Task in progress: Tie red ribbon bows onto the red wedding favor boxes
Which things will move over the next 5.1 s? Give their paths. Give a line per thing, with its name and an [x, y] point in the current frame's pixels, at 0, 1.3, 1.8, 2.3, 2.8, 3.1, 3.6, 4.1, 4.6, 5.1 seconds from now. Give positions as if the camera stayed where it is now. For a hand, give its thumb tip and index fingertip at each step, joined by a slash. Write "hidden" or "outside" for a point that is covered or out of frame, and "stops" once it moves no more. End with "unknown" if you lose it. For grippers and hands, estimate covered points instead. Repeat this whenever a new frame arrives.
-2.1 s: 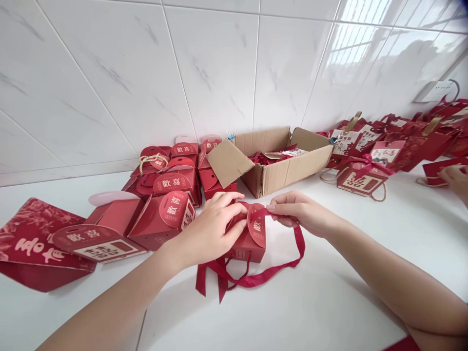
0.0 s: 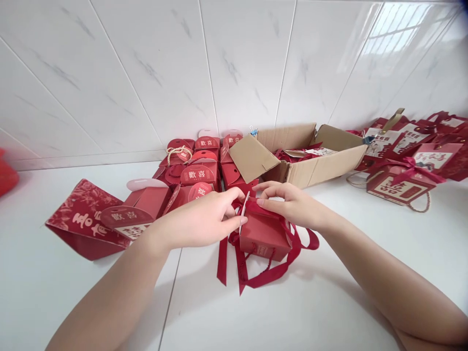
small red favor box with rounded flaps and red cord handles: [263, 232] [264, 232] [259, 226] [259, 226] [259, 226] [259, 226] [264, 226] [261, 226] [264, 228] [276, 237]
red satin ribbon: [294, 237] [294, 233] [241, 202] [242, 202] [246, 203] [245, 203] [253, 198] [251, 202] [263, 204] [276, 213]
left hand: [246, 217]/[245, 213] [245, 202]/[244, 209] [125, 120]/[135, 122] unknown
right hand: [255, 200]/[260, 214] [261, 201]/[260, 210] [310, 235]/[304, 225] [309, 218]/[310, 221] [280, 214]/[281, 212] [292, 211]/[286, 207] [301, 213]/[304, 214] [317, 210]/[321, 207] [341, 202]/[335, 199] [406, 143]/[401, 145]

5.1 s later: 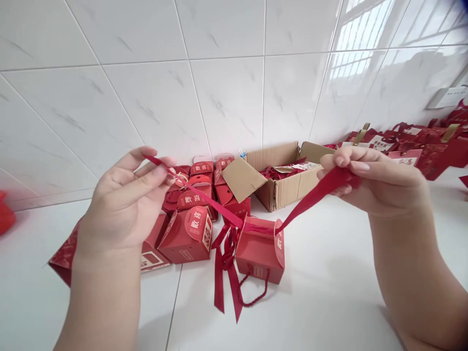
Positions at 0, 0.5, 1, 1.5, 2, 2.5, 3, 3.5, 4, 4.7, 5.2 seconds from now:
small red favor box with rounded flaps and red cord handles: [260, 251] [255, 251] [253, 243] [253, 246] [256, 254] [257, 256] [262, 254] [264, 251] stops
red satin ribbon: [256, 229] [249, 232] [245, 220] [243, 223] [246, 233] [248, 236] [253, 235] [257, 200] [258, 197] [262, 198] [263, 196]
left hand: [170, 168]/[156, 151] [208, 135]/[183, 147] [191, 134]/[180, 121] [212, 148]/[197, 118] [222, 153]/[216, 153] [228, 158]/[225, 133] [230, 157]/[229, 134] [262, 165]/[238, 138] [260, 171]/[248, 155] [258, 160]/[252, 167] [272, 183]/[267, 184]
right hand: [345, 166]/[346, 166] [318, 156]/[312, 159] [290, 127]/[288, 142] [289, 125]/[291, 139] [298, 127]/[296, 142] [307, 123]/[301, 139] [312, 122]/[306, 136] [263, 158]/[258, 166] [262, 163]/[256, 166] [266, 169]/[259, 175] [267, 167]/[259, 164]

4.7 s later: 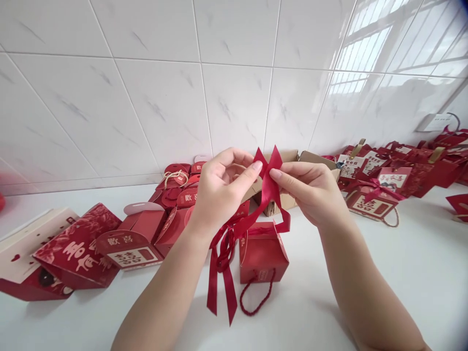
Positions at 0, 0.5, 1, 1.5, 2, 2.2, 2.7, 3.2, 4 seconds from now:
red satin ribbon: [267, 200] [267, 198] [265, 203] [262, 196] [267, 184] [262, 195] [261, 231] [265, 240] [269, 240]
left hand: [266, 164]/[260, 170] [277, 187]/[271, 188] [262, 178]/[260, 180] [256, 188]/[268, 182] [254, 185]/[262, 171] [228, 192]/[232, 179] [177, 245]/[188, 238] [170, 257]/[182, 256] [265, 244]/[263, 233]
right hand: [273, 173]/[265, 178] [274, 172]/[266, 168] [285, 192]/[269, 201] [281, 189]/[267, 194] [283, 182]/[275, 180] [303, 190]/[293, 190] [328, 230]/[329, 238] [340, 241]/[346, 253] [273, 264]/[260, 224]

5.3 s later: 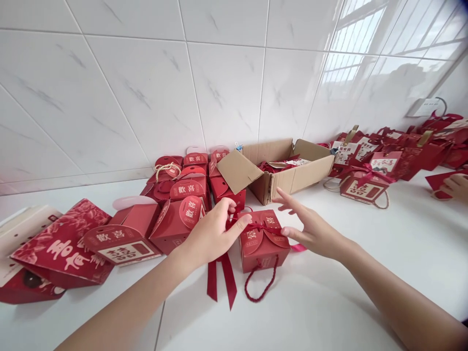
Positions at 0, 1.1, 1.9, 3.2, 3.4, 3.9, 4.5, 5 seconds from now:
small red favor box with rounded flaps and red cord handles: [263, 241] [268, 246] [268, 246] [268, 246] [269, 249] stops
red satin ribbon: [262, 227] [266, 228] [268, 232] [274, 229] [281, 223] [275, 223] [270, 225] [266, 227]
left hand: [250, 216]/[238, 213] [252, 224]/[243, 234] [254, 228]/[233, 234] [251, 224]/[243, 216] [283, 223]/[268, 216] [269, 208]/[266, 217] [258, 229]/[243, 235] [246, 229]/[229, 240]
right hand: [277, 231]/[274, 190] [273, 228]/[281, 232] [285, 231]/[304, 238] [301, 235]/[292, 236] [287, 231]/[278, 225] [279, 224]/[274, 229] [273, 230]/[277, 229] [269, 231]/[273, 233]

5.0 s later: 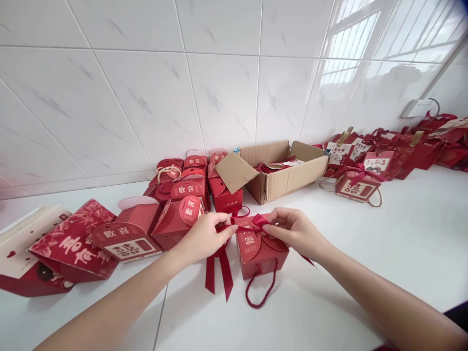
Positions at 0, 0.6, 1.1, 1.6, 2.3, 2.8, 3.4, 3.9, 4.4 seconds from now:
small red favor box with rounded flaps and red cord handles: [261, 248] [259, 254] [260, 252] [260, 253] [260, 256] [260, 256] [253, 256] stops
left hand: [241, 225]/[224, 236] [282, 213]/[275, 222] [257, 226]/[250, 229] [254, 229]/[249, 229] [263, 234]/[254, 233] [256, 228]/[256, 230] [255, 239]/[250, 236] [255, 230]/[251, 231] [250, 230]/[252, 230]
right hand: [260, 226]/[265, 229] [258, 237]/[263, 245] [254, 229]/[257, 238] [259, 226]/[271, 215] [260, 230]/[260, 230] [260, 231]/[259, 241] [260, 230]/[256, 241] [270, 229]/[261, 211] [270, 238]/[282, 245]

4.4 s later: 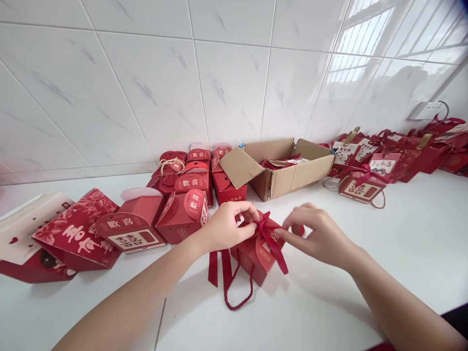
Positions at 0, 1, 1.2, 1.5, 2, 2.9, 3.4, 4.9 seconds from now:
left hand: [257, 226]/[258, 226] [250, 229]/[254, 229] [249, 230]/[252, 231] [255, 228]/[256, 230] [261, 227]/[256, 230] [268, 228]/[248, 234] [270, 227]/[246, 230] [264, 225]/[246, 231]
right hand: [277, 234]/[289, 242] [279, 223]/[259, 235] [279, 222]/[260, 229] [272, 218]/[260, 213] [281, 233]/[268, 220] [274, 217]/[272, 218] [265, 214]/[275, 217] [262, 229]/[258, 230]

